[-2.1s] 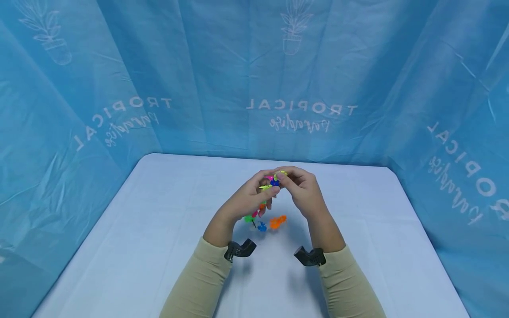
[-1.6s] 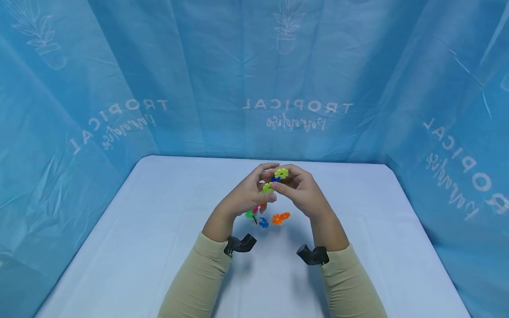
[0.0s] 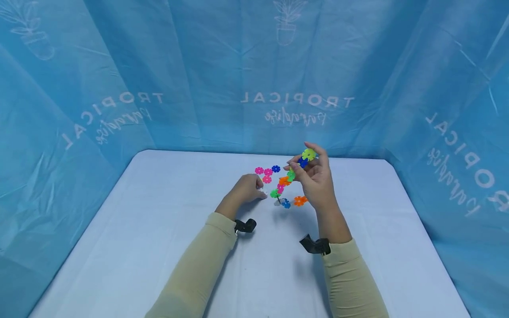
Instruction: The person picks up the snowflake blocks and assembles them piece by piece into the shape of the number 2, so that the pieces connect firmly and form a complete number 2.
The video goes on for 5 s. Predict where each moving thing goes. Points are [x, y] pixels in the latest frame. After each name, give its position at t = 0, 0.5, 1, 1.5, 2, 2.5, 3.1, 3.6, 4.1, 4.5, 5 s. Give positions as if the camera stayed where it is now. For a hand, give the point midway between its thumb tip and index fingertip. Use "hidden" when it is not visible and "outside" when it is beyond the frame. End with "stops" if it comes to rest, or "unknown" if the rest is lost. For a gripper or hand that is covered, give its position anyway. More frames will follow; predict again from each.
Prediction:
multicolored snowflake block assembly: [290, 176] [279, 182] [266, 189] [262, 195] [258, 190] [257, 189] [258, 191] [268, 182] [269, 184] [278, 177] [281, 176]
white snowflake block: [263, 190] [259, 172] [258, 173] [261, 176] [259, 174] [262, 175] [262, 178] [276, 165] [279, 166] [291, 161] [295, 160]
left hand: [258, 192] [254, 170] [253, 168] [255, 171] [253, 168] [256, 169] [256, 171] [260, 178] [263, 186] [260, 173] [254, 180]
right hand: [293, 154] [277, 158] [264, 163] [257, 172] [258, 171] [266, 173] [263, 176] [279, 160] [274, 163] [286, 160] [291, 159]

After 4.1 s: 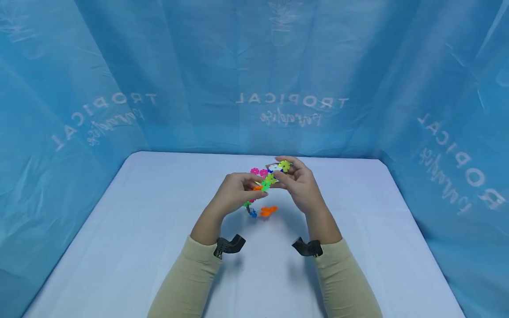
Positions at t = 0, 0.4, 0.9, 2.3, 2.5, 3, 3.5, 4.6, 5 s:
multicolored snowflake block assembly: [266, 185] [274, 178] [277, 177] [270, 183] [269, 184] [266, 186] [269, 190] [287, 181] [287, 182]
white snowflake block: [275, 167] [286, 161] [291, 160] [278, 170] [276, 171] [276, 173] [280, 176] [303, 168] [302, 168]
lime snowflake block: hidden hidden [254, 181] [265, 171] [266, 170] [266, 171] [270, 172] [293, 163] [292, 163]
left hand: [259, 187] [256, 174] [249, 181] [258, 170] [259, 170] [258, 172] [264, 171] [259, 180] [259, 181]
right hand: [270, 164] [282, 161] [287, 160] [272, 170] [271, 171] [269, 172] [265, 172] [289, 162] [287, 162]

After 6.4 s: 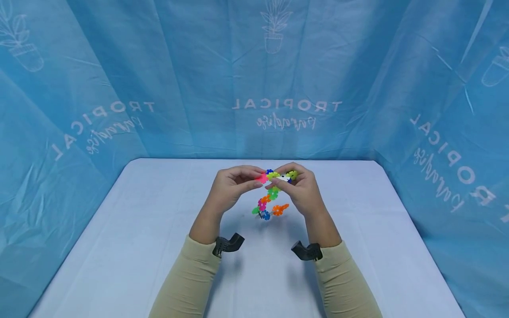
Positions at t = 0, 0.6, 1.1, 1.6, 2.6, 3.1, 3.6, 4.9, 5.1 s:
light pink snowflake block: [262, 178] [263, 181] [264, 180] [269, 172] [271, 173] [270, 176] [269, 176] [269, 177] [273, 174]
magenta snowflake block: hidden hidden hidden hidden [252, 173] [256, 170] [255, 174] [262, 174] [265, 172]
left hand: [256, 180] [256, 181] [257, 181] [253, 165] [248, 176] [254, 170] [251, 174] [255, 176] [258, 172]

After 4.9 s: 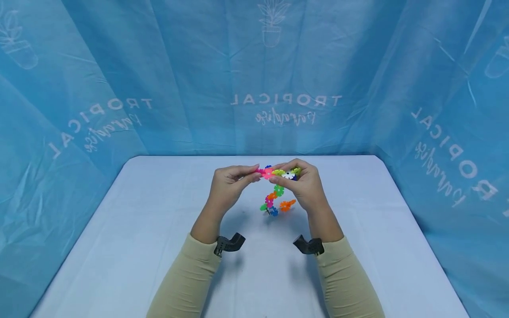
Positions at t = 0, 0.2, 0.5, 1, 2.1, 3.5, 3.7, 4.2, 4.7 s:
multicolored snowflake block assembly: [278, 191] [282, 188] [289, 184] [287, 185] [286, 187] [283, 188] stops
white snowflake block: [289, 176] [293, 173] [301, 170] [298, 171] [296, 172] [294, 174] stops
lime snowflake block: [278, 172] [282, 170] [291, 166] [288, 167] [286, 168] [283, 172] stops
light pink snowflake block: [268, 174] [272, 171] [281, 166] [278, 168] [276, 170] [273, 172] stops
magenta snowflake block: [261, 170] [264, 169] [271, 166] [268, 168] [266, 169] [263, 172] stops
hot pink snowflake block: [262, 173] [262, 173] [262, 173] [262, 173] [250, 165] [253, 172] stops
left hand: [254, 173] [257, 169] [252, 163] [259, 172] [247, 165] stops
right hand: [269, 174] [273, 169] [281, 165] [280, 167] [276, 168] [274, 172] stops

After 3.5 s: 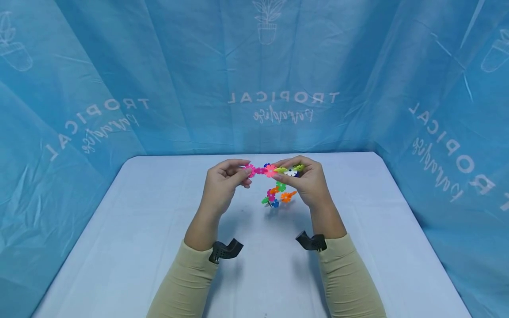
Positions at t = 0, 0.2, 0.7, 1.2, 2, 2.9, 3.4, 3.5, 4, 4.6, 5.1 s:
multicolored snowflake block assembly: [281, 186] [280, 187] [278, 189] [279, 188] [294, 182] [293, 183] [288, 187] [288, 187] [286, 188] [285, 190] [280, 183]
white snowflake block: [291, 172] [291, 172] [289, 174] [290, 174] [307, 166] [305, 167] [298, 169] [298, 169] [296, 170] [294, 171] [291, 167]
lime snowflake block: [281, 170] [280, 171] [278, 174] [279, 172] [296, 163] [295, 163] [288, 166] [288, 166] [286, 169] [284, 170] [282, 166]
light pink snowflake block: [270, 170] [270, 172] [268, 174] [269, 173] [286, 164] [284, 164] [278, 168] [278, 168] [276, 171] [274, 172] [272, 168]
magenta snowflake block: [261, 170] [260, 171] [259, 173] [260, 172] [276, 163] [275, 163] [268, 168] [268, 168] [266, 171] [264, 172] [263, 167]
hot pink snowflake block: [251, 170] [250, 171] [251, 173] [251, 173] [266, 162] [265, 162] [259, 168] [259, 168] [257, 171] [255, 172] [253, 166]
dark blue snowflake block: [266, 165] [266, 165] [266, 165] [266, 165] hidden [257, 157] [246, 168] [246, 168] [246, 170] [245, 171] [243, 163]
left hand: [245, 165] [246, 166] [246, 166] [244, 163] [260, 167] [252, 159] [241, 169] [241, 169] [242, 172] [241, 173] [238, 164]
right hand: [272, 170] [272, 171] [267, 174] [268, 172] [287, 162] [286, 161] [279, 166] [279, 166] [276, 169] [274, 171] [276, 163]

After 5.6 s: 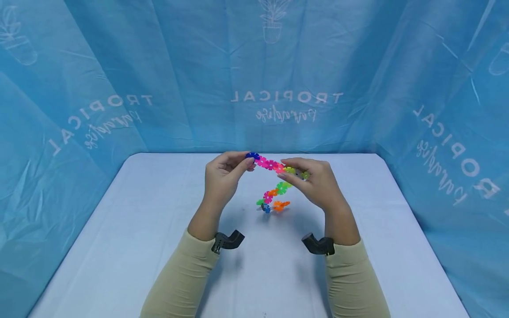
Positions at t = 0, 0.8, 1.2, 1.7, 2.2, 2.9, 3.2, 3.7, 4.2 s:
multicolored snowflake block assembly: [282, 188] [283, 192] [301, 184] [313, 185] [306, 187] [297, 188] [295, 186] [287, 184] [289, 180]
magenta snowflake block: [270, 164] [287, 165] [313, 157] [331, 159] [322, 161] [309, 163] [306, 162] [296, 160] [297, 161]
hot pink snowflake block: [262, 162] [280, 160] [309, 151] [329, 153] [319, 155] [305, 158] [302, 157] [291, 156] [289, 155]
dark blue snowflake block: [253, 156] [271, 153] [305, 143] [327, 146] [317, 149] [303, 151] [299, 149] [287, 148] [282, 147]
white snowflake block: [283, 172] [283, 172] [283, 172] [276, 175] [271, 177] [254, 180] [256, 157] [270, 147] [270, 142]
left hand: [246, 158] [259, 155] [259, 160] [281, 175] [268, 178] [250, 182] [254, 159] [264, 146] [264, 139]
right hand: [274, 170] [276, 169] [303, 161] [319, 161] [312, 163] [299, 166] [297, 165] [287, 164] [284, 163]

